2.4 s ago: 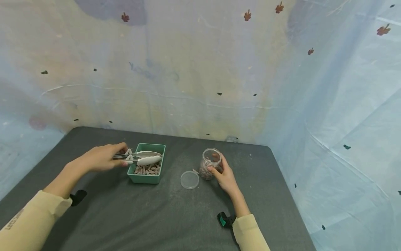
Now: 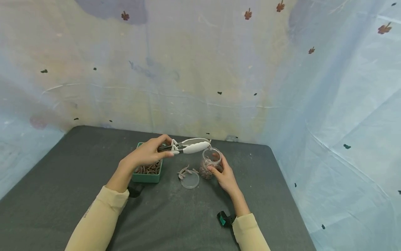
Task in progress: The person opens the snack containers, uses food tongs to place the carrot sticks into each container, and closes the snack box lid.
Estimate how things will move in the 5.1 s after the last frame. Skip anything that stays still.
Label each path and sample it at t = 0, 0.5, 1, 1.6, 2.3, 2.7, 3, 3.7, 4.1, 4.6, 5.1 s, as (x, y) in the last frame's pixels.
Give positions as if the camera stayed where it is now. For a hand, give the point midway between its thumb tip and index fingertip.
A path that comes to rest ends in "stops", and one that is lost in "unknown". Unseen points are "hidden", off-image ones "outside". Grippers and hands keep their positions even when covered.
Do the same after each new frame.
metal tongs with white tips: (172, 147) (183, 150) (180, 150) (158, 148) (131, 149) (120, 149) (119, 151) (124, 151) stops
left hand: (170, 149) (181, 152) (178, 152) (156, 149) (129, 151) (120, 151) (120, 152) (124, 152) (125, 153) (125, 155) (124, 157)

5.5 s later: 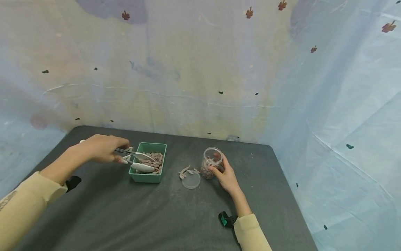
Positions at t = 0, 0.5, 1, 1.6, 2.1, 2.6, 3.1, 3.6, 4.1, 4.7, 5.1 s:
metal tongs with white tips: (124, 153) (122, 154) (120, 152) (119, 151) (118, 149) (122, 146) (130, 143) (142, 140) (155, 139) (172, 140) (180, 141)
bunch of brownish snack sticks: (150, 162) (150, 161) (150, 158) (152, 153) (152, 149) (156, 146) (164, 144) (175, 141) (187, 141) (204, 143) (211, 146)
left hand: (125, 157) (122, 157) (120, 156) (118, 154) (117, 151) (122, 148) (130, 145) (141, 141) (154, 141) (170, 141) (179, 143)

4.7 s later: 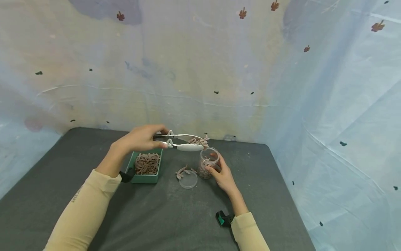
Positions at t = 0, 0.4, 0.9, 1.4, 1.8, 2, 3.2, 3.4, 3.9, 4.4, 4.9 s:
metal tongs with white tips: (167, 139) (176, 141) (182, 143) (183, 143) (183, 143) (178, 142) (149, 133) (137, 137) (110, 144) (102, 156) (103, 162)
bunch of brownish snack sticks: (199, 142) (207, 145) (212, 149) (212, 150) (213, 153) hidden hidden hidden hidden hidden hidden
left hand: (165, 141) (175, 143) (181, 145) stops

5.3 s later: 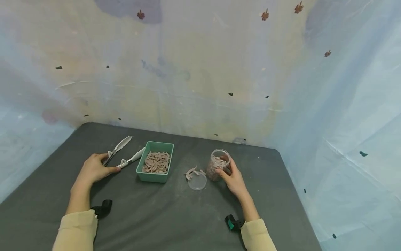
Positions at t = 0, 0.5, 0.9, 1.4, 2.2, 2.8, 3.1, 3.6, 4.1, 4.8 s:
round clear plastic lid: (197, 181) (197, 181) (197, 181) (197, 181) (197, 181) (197, 181) (197, 180) (199, 181) (203, 181) (208, 165)
left hand: (109, 161) (106, 157) (113, 137) (153, 140) (196, 164) (194, 180) (194, 183) (196, 184) (200, 183) (204, 168)

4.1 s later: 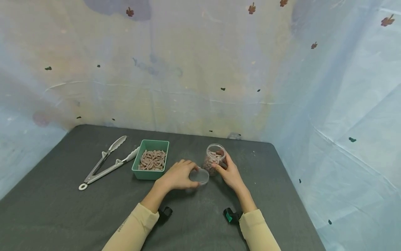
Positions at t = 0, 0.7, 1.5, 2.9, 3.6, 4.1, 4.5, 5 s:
round clear plastic lid: (199, 176) (203, 159) (214, 148) (217, 151) stops
left hand: (197, 178) (199, 162) (211, 149) (213, 151) stops

